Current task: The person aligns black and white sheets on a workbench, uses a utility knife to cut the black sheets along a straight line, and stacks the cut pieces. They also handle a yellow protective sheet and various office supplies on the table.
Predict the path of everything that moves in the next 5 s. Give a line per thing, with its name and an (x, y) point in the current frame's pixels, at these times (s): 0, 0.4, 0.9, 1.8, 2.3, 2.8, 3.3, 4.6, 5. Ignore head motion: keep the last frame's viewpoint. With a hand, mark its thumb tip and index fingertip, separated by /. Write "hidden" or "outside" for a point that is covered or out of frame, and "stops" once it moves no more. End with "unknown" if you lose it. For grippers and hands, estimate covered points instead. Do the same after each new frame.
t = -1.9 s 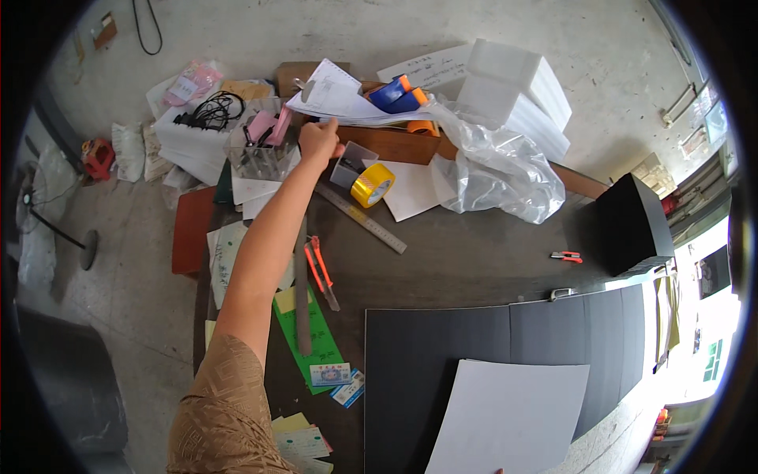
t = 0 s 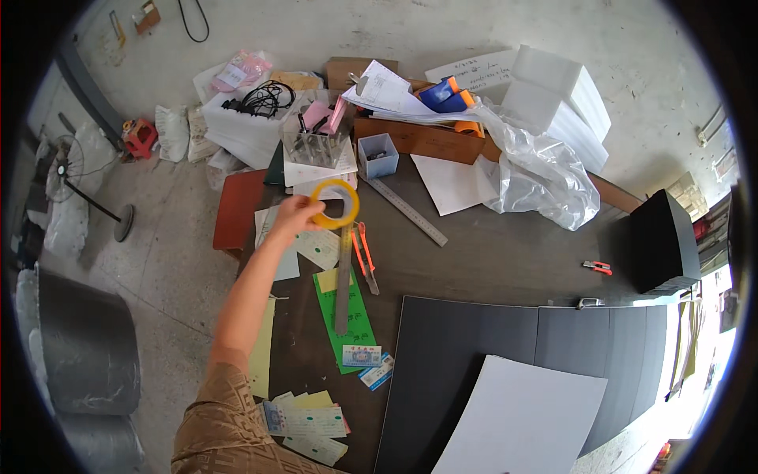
yellow tape roll: (334, 204) (391, 205) (391, 205) (391, 205) (383, 201) (307, 233) (299, 241) stops
large orange utility knife: (365, 255) (365, 255) (374, 259) (281, 213) stops
long steel ruler: (343, 278) (343, 278) (343, 278) (342, 256) (323, 259) stops
stack of white sheets: (527, 417) (529, 416) (529, 411) (521, 428) (521, 422) (524, 425) (509, 323) (499, 235) (503, 230)
left hand: (323, 200)/(320, 201) (351, 245)/(358, 236) (376, 253)/(385, 250) (349, 297)/(348, 283) (388, 222)/(388, 210) (320, 251)/(319, 237) (331, 324)/(326, 308) (380, 408)/(372, 389) (395, 405)/(380, 387)
right hand: outside/(497, 468) (506, 470)/(500, 464) (506, 472)/(501, 465) (503, 472)/(497, 466) (504, 467)/(497, 462) (506, 471)/(503, 466) (529, 386)/(527, 378) (500, 268)/(493, 274) (495, 303)/(490, 316)

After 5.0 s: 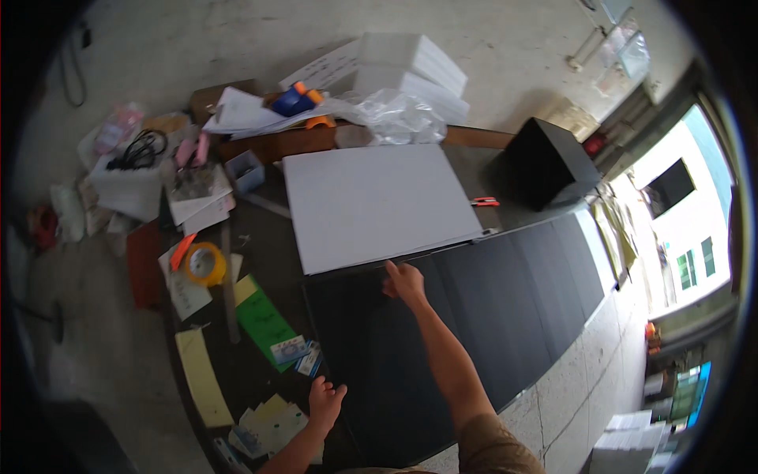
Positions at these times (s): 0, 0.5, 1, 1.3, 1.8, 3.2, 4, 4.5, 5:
long steel ruler: (229, 284) (229, 284) (229, 284) (227, 284) (225, 282) (192, 293) stops
stack of white sheets: (377, 204) (377, 204) (377, 204) (377, 204) (377, 204) (383, 204) (369, 218) stops
long black sheet: (468, 320) (469, 339) (470, 356) (449, 355) (417, 347) (435, 344) stops
left hand: (346, 386)/(327, 376) (361, 399)/(344, 392) (307, 419)/(296, 407) (277, 423)/(261, 407) (236, 324)/(226, 318) (311, 241)/(304, 248) (281, 256)/(261, 248) (330, 272)/(317, 252) (330, 275)/(319, 256)
right hand: (393, 265)/(395, 278) (462, 369)/(464, 371) (473, 387)/(478, 380) (468, 399)/(474, 386) (474, 398)/(480, 387) (471, 406)/(478, 395) (471, 405)/(478, 394) (396, 317)/(404, 291) (445, 193)/(459, 186)

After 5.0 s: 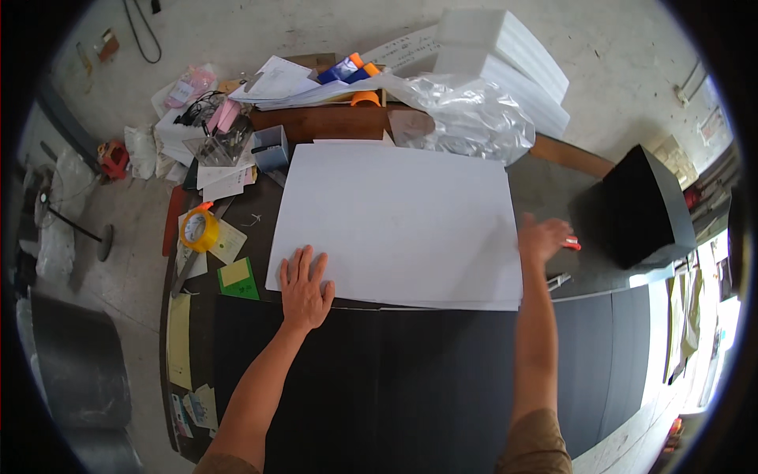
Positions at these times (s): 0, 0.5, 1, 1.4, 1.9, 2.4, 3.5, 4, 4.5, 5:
red-orange utility knife: (571, 243) (571, 243) (571, 243) (571, 243) (552, 244) (540, 314) (414, 436) (392, 347) (390, 342) (391, 339)
left hand: (331, 282)/(325, 255) (330, 280)/(326, 253) (340, 292)/(326, 259) (330, 290)/(320, 262) (335, 289)/(324, 262) (334, 288)/(323, 262) (363, 348)/(369, 323) (373, 340)/(378, 316) stops
right hand: (511, 216)/(531, 211) (482, 216)/(499, 202) (412, 303)/(409, 267) (474, 269)/(480, 249) (562, 249)/(559, 234) (550, 287)/(538, 295) (427, 421)/(421, 418) (396, 332)/(407, 337) (393, 323)/(403, 331) (395, 322)/(404, 331)

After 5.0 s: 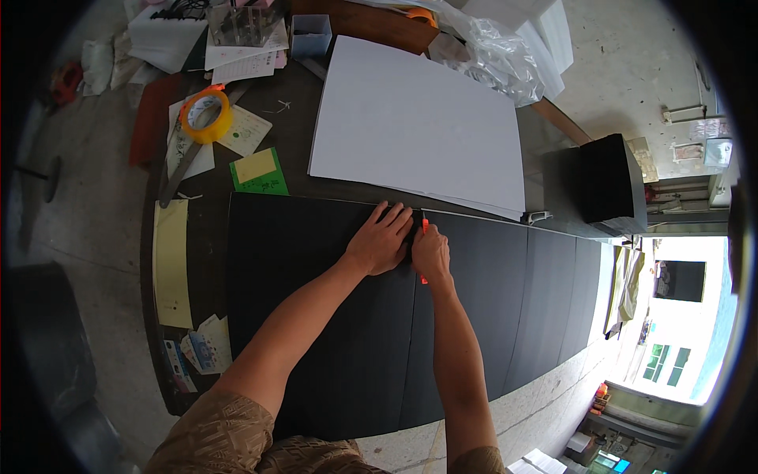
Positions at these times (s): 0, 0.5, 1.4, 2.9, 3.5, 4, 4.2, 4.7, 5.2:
red-orange utility knife: (424, 243) (425, 299) (441, 404) (526, 377) (533, 255) (532, 245) (532, 247) (533, 264) (510, 360)
left hand: (405, 246)/(410, 219) (404, 242)/(409, 217) (244, 311)/(218, 289) (439, 306)/(441, 289) (510, 256)/(515, 235) (510, 257)/(515, 235) (511, 257)/(515, 235) (511, 255)/(516, 234) (508, 249)/(515, 230)
right hand: (421, 227)/(425, 237) (420, 285)/(424, 293) (431, 395)/(434, 399) (517, 360)/(513, 365) (518, 243)/(517, 252) (519, 237)/(518, 244) (519, 237)/(518, 244) (519, 259)/(518, 265) (501, 365)/(503, 370)

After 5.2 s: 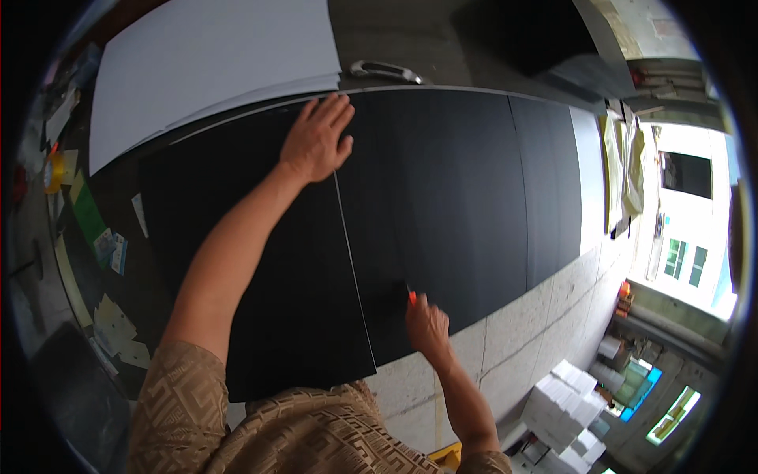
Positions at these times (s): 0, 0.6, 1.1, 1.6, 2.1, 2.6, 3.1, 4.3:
cut black sheet pieces: (255, 255) (255, 255) (295, 237) (248, 253) (341, 226) (397, 216) stops
red-orange utility knife: (412, 301) (430, 324) (410, 305) (417, 307) (491, 300) (512, 295) (525, 204) (505, 122)
left hand: (349, 136)/(351, 106) (184, 279)/(156, 280) (227, 277)/(196, 269) (167, 309)/(140, 282) (243, 281)/(226, 253) (355, 237)/(332, 217) (496, 123)/(497, 99) (497, 127)/(495, 105)
right hand: (412, 306)/(420, 311) (415, 329)/(427, 329) (390, 315)/(411, 312) (404, 302)/(413, 304) (490, 288)/(483, 294) (515, 284)/(509, 290) (525, 197)/(526, 206) (503, 111)/(505, 120)

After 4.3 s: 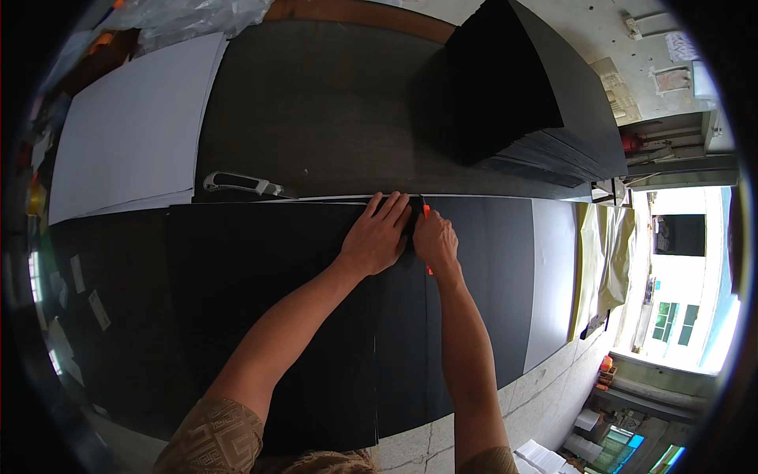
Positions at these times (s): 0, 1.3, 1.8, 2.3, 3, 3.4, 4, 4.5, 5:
cut black sheet pieces: (278, 322) (278, 322) (278, 312) (331, 314) (241, 412) (57, 187) (120, 145) (115, 144) (112, 139)
red-orange utility knife: (426, 228) (435, 442) (414, 394) (431, 384) (443, 378) (445, 381) (447, 346) (304, 196) (284, 130)
left hand: (406, 238)/(408, 208) (369, 233)/(377, 208) (218, 354)/(186, 343) (273, 349)/(237, 339) (180, 449)/(157, 420) (64, 274)/(63, 247) (135, 183)/(135, 176) (126, 184)/(131, 181) (124, 190)/(134, 202)
right hand: (423, 214)/(429, 224) (428, 441)/(435, 445) (401, 388)/(406, 386) (413, 383)/(429, 380) (427, 365)/(431, 367) (431, 368)/(437, 360) (444, 338)/(451, 333) (310, 208)/(317, 188) (284, 144)/(305, 122)

